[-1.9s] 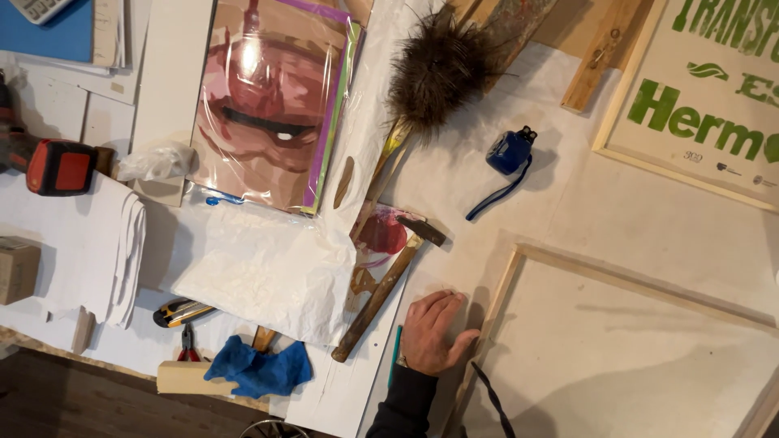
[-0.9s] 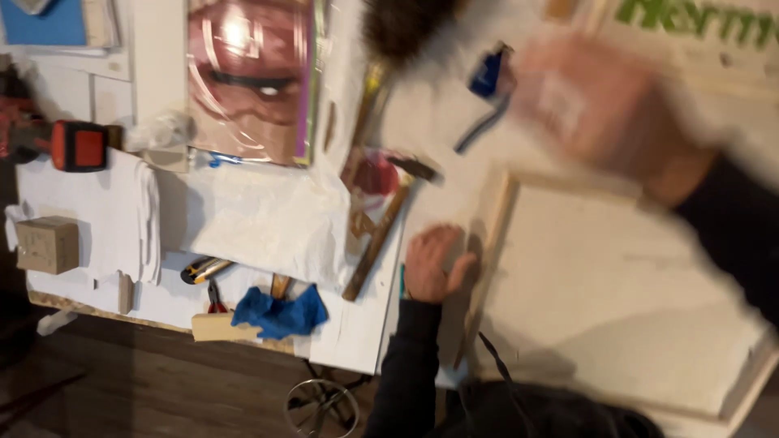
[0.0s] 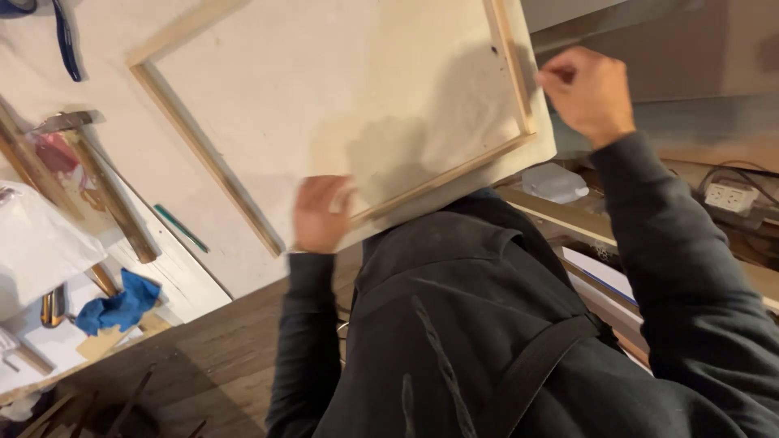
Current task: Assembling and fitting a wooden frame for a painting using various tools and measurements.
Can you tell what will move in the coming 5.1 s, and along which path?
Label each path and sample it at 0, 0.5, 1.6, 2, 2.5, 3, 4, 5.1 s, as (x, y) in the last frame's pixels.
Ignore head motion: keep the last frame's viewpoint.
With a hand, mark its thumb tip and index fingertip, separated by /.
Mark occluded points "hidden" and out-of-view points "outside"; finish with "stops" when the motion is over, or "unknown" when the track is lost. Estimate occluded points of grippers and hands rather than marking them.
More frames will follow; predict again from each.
thin wooden frame strip with nails: (436, 181) (436, 181) (384, 238) (411, 196) (410, 202) (404, 202) (405, 195) (382, 217)
thin wooden frame strip: (508, 49) (519, 22) (545, 68) (529, 90) (515, 94) (501, 82) (492, 66) (486, 93)
left hand: (350, 190)/(346, 181) (440, 164)/(445, 144) (396, 257)/(391, 244) (432, 209)/(430, 196) (435, 210)/(434, 195) (428, 208)/(429, 195) (421, 199)/(425, 190) (406, 214)/(409, 200)
right hand: (542, 69)/(550, 67) (527, 65)/(545, 55) (566, 141)/(570, 129) (548, 115)/(527, 126) (523, 127)/(519, 120) (503, 111)/(526, 110) (580, 108)/(566, 120) (492, 111)/(478, 100)

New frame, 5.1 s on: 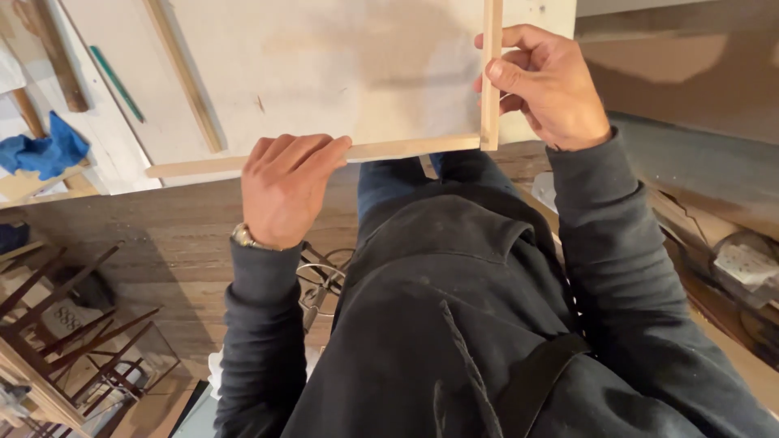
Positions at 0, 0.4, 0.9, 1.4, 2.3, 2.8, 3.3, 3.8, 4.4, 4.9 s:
thin wooden frame strip with nails: (316, 156) (285, 164) (334, 165) (370, 174) (360, 171) (363, 169) (343, 195) stops
thin wooden frame strip: (492, 43) (473, 44) (489, 34) outside outside outside (561, 5) stops
grey metal corner clamp: hidden hidden hidden hidden hidden hidden (268, 432) (268, 432) (299, 412) outside
left hand: (338, 159)/(344, 141) (320, 163)/(325, 147) (354, 166)/(360, 156) (378, 180)/(387, 167) (375, 177)/(383, 160) (377, 175)/(385, 159) (349, 249)/(335, 233) (298, 394)/(283, 402) (288, 377)/(279, 381) outside
right hand: (488, 64)/(478, 47) (467, 65)/(465, 43) (475, 86)/(480, 59) (539, 48)/(550, 51) (553, 35)/(559, 31) (552, 35)/(559, 27) (481, 105)/(479, 86) (304, 323)/(309, 314) (291, 347)/(299, 336) (271, 369)/(276, 356)

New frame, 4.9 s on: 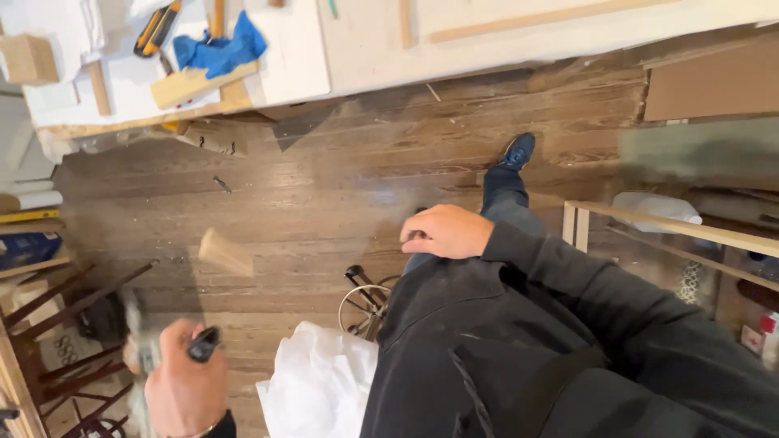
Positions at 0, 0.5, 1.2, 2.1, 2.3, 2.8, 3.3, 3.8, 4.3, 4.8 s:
thin wooden frame strip with nails: (548, 17) (548, 17) (548, 17) outside outside outside outside outside outside outside
grey metal corner clamp: (144, 347) outside outside outside outside outside stops
left hand: (204, 334)/(192, 331) (565, 125)/(609, 93) (736, 104)/(768, 94) outside outside outside outside outside outside (534, 97)/(537, 73)
right hand: (409, 247)/(410, 240) (583, 124)/(549, 124) (707, 104)/(717, 94) (658, 62)/(643, 31) (644, 67)/(629, 42) outside outside outside outside unknown

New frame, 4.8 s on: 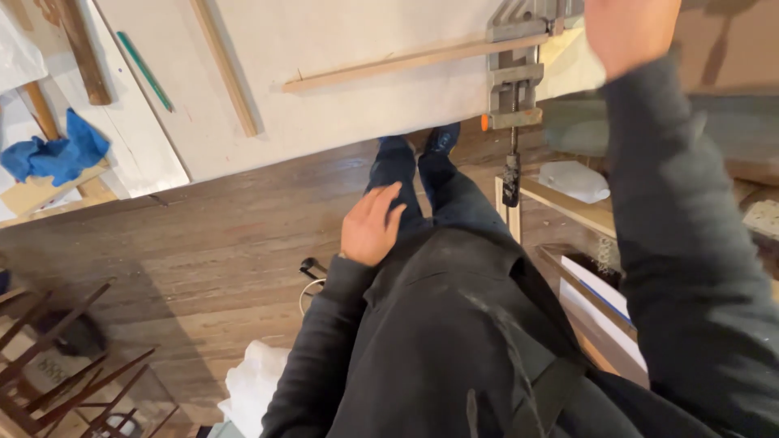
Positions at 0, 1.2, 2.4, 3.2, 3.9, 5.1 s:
thin wooden frame strip with nails: (414, 62) (414, 62) (414, 62) (414, 62) outside outside
short mitred wood block: hidden (204, 261) (183, 276) (378, 52) outside outside
left hand: (401, 204)/(397, 184) (338, 336)/(332, 339) (236, 277)/(242, 275) (298, 125)/(290, 71) outside outside

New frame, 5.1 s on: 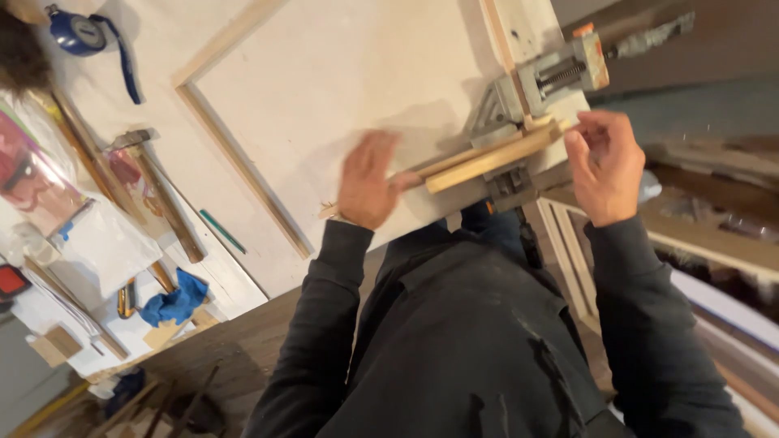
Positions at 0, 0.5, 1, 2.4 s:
thin wooden frame strip with nails: (426, 169) (426, 169) (426, 169) (439, 183)
white glue bottle with brown cap: hidden hidden outside (778, 200)
left hand: (408, 178)/(390, 133) (357, 186)/(339, 125) (357, 177)/(344, 121) (461, 164)/(459, 150)

